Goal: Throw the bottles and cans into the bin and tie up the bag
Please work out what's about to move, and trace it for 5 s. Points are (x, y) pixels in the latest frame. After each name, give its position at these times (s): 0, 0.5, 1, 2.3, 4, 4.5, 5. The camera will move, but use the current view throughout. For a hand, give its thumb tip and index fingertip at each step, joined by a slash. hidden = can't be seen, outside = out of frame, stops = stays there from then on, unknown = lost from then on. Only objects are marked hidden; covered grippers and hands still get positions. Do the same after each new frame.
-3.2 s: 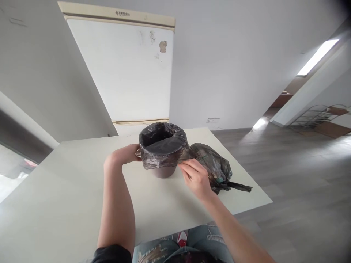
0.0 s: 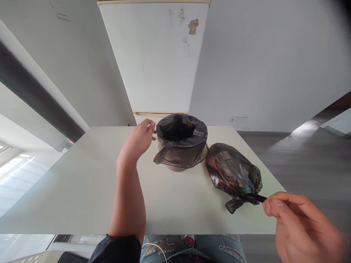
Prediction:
mauve plastic bin: (181, 145) (184, 141) (185, 140) (188, 139) (188, 139) (211, 135) (227, 135)
black bin liner: (181, 139) (182, 138) (183, 137) (187, 136) (190, 135) (215, 128) (234, 128)
translucent black trash bag: (233, 172) (231, 170) (238, 171) (245, 186) (248, 194) (246, 194) (223, 182)
left hand: (154, 124)/(157, 127) (178, 142)/(166, 125) (176, 146)/(167, 124) (182, 143)/(171, 120) (184, 143)/(173, 120) (209, 140)/(192, 117) (213, 146)/(210, 134)
right hand: (275, 197)/(271, 202) (231, 192)/(258, 174) (263, 195)/(264, 197) (272, 214)/(278, 204) (269, 219)/(275, 220) (270, 218)/(276, 220) unknown

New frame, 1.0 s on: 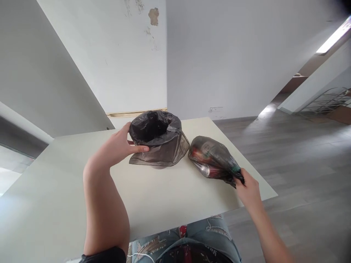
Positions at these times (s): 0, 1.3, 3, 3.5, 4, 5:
mauve plastic bin: (157, 139) (160, 137) (163, 137) (186, 130) (201, 128) (201, 128)
black bin liner: (157, 136) (161, 134) (164, 133) (189, 123) (206, 120) (206, 120)
translucent black trash bag: (214, 159) (221, 171) (224, 178) (223, 177) (203, 172) (153, 158)
left hand: (150, 147)/(139, 125) (155, 143)/(143, 120) (158, 143)/(146, 120) (183, 135)/(166, 114) (187, 140)/(184, 129) (137, 172)/(142, 171)
right hand: (234, 176)/(236, 178) (243, 191)/(246, 181) (242, 195)/(246, 195) (242, 194)/(247, 194) unknown

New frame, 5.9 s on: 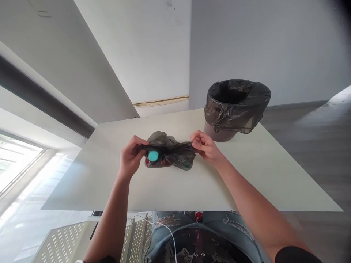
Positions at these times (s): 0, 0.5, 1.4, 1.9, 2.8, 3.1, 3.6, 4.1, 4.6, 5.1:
translucent black trash bag: (167, 151) (173, 152) (180, 148) (175, 151) (163, 155) (164, 154) (159, 155) (163, 164) (160, 163) (148, 168)
clear bottle with teal cap: hidden hidden hidden (175, 161) (172, 163) (171, 164) (170, 166) (170, 166) (172, 164) (172, 167)
orange soda can: hidden hidden hidden hidden (148, 165) (147, 167) (146, 172) (144, 178) stops
left hand: (146, 150)/(149, 147) (152, 161)/(149, 150) (158, 163)/(159, 163) (139, 157)/(139, 160) (138, 175)/(139, 154) (127, 183)/(135, 161) (154, 175)/(158, 166) (172, 199)/(169, 202) (161, 178)/(162, 165) (162, 174)/(152, 160)
right hand: (190, 145)/(190, 142) (184, 144)/(183, 147) (184, 167)/(173, 156) (189, 139)/(194, 139) (173, 174)/(166, 173) (182, 151)/(182, 150) (183, 154)/(182, 156) (185, 157)/(174, 160) (178, 170)/(171, 166) (196, 163)/(182, 147)

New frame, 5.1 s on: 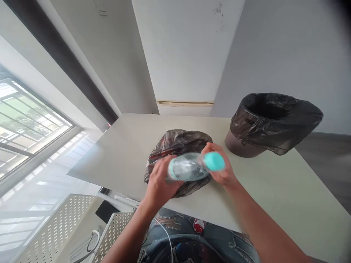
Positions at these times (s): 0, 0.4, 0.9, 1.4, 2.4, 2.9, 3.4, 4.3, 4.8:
translucent black trash bag: (178, 156) (178, 156) (179, 161) (178, 163) (180, 165) (181, 165) (185, 164) (195, 164) (197, 163)
clear bottle with teal cap: (191, 167) (119, 130) (117, 127) (127, 125) stops
clear bottle with teal cap: hidden hidden (197, 164) (194, 162) (150, 154) (105, 150) stops
orange soda can: (168, 169) (168, 169) (168, 169) (168, 169) (168, 169) (168, 169) (168, 169) (191, 163) (176, 165)
left hand: (178, 171)/(172, 155) (129, 138)/(122, 139) (128, 134)/(120, 133) (138, 133)/(125, 128) (162, 159)/(141, 143) (118, 149)/(94, 145) (118, 153)/(97, 153) (168, 163)/(169, 162) (180, 175)/(173, 162)
right hand: (220, 168)/(204, 150) (192, 162)/(190, 165) (212, 159)/(192, 155) (203, 165)/(187, 163) (203, 158)/(193, 158) (214, 150)/(207, 157) (207, 152)/(205, 152) (193, 172)/(189, 154) (189, 176)/(184, 157)

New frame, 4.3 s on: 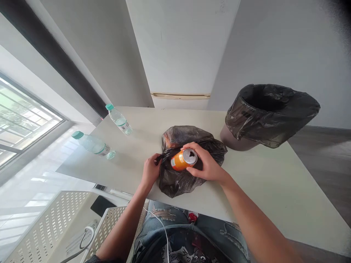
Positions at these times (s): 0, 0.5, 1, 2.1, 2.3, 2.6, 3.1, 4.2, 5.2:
translucent black trash bag: (189, 159) (191, 159) (188, 160) (195, 158) (196, 158) (195, 160) (192, 163) (194, 167) (191, 178)
orange soda can: (184, 159) (169, 161) (143, 128) (147, 127) stops
orange soda can: hidden hidden hidden (194, 144) (194, 144) (194, 146) (209, 156) (132, 150) (132, 152)
left hand: (162, 159)/(164, 157) (173, 171)/(167, 158) (149, 133)/(143, 129) (171, 145)/(172, 142) (175, 147)/(176, 138) (173, 147)/(174, 141) (170, 145)/(170, 141) (137, 155)/(127, 151) (150, 173)/(159, 170)
right hand: (186, 168)/(183, 149) (183, 172)/(178, 153) (188, 156)/(189, 161) (201, 149)/(195, 151) (196, 149)/(196, 145) (190, 148)/(197, 148) (224, 145)/(218, 138) (190, 152)/(186, 143) (230, 207)/(221, 195)

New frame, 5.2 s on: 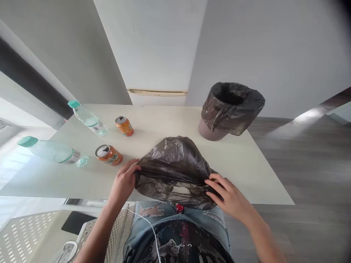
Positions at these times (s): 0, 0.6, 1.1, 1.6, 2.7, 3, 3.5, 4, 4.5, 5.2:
translucent black trash bag: (174, 172) (179, 184) (182, 175) (183, 162) (180, 183) (178, 187) (173, 166) (170, 161) (172, 160) (166, 161)
left hand: (133, 174)/(142, 170) (178, 169)/(177, 152) (177, 157)/(176, 144) (165, 144)/(168, 135) (157, 204)/(171, 192) (157, 198)/(164, 200) (147, 166)/(146, 164) (170, 163)/(172, 148) (172, 163)/(170, 146) (160, 167)/(159, 156)
right hand: (209, 191)/(202, 182) (181, 162)/(174, 149) (198, 161)/(202, 151) (207, 169)/(208, 155) (228, 201)/(205, 194) (208, 203)/(196, 206) (184, 151)/(185, 147) (169, 160)/(167, 146) (173, 158)/(171, 147) (192, 164)/(193, 148)

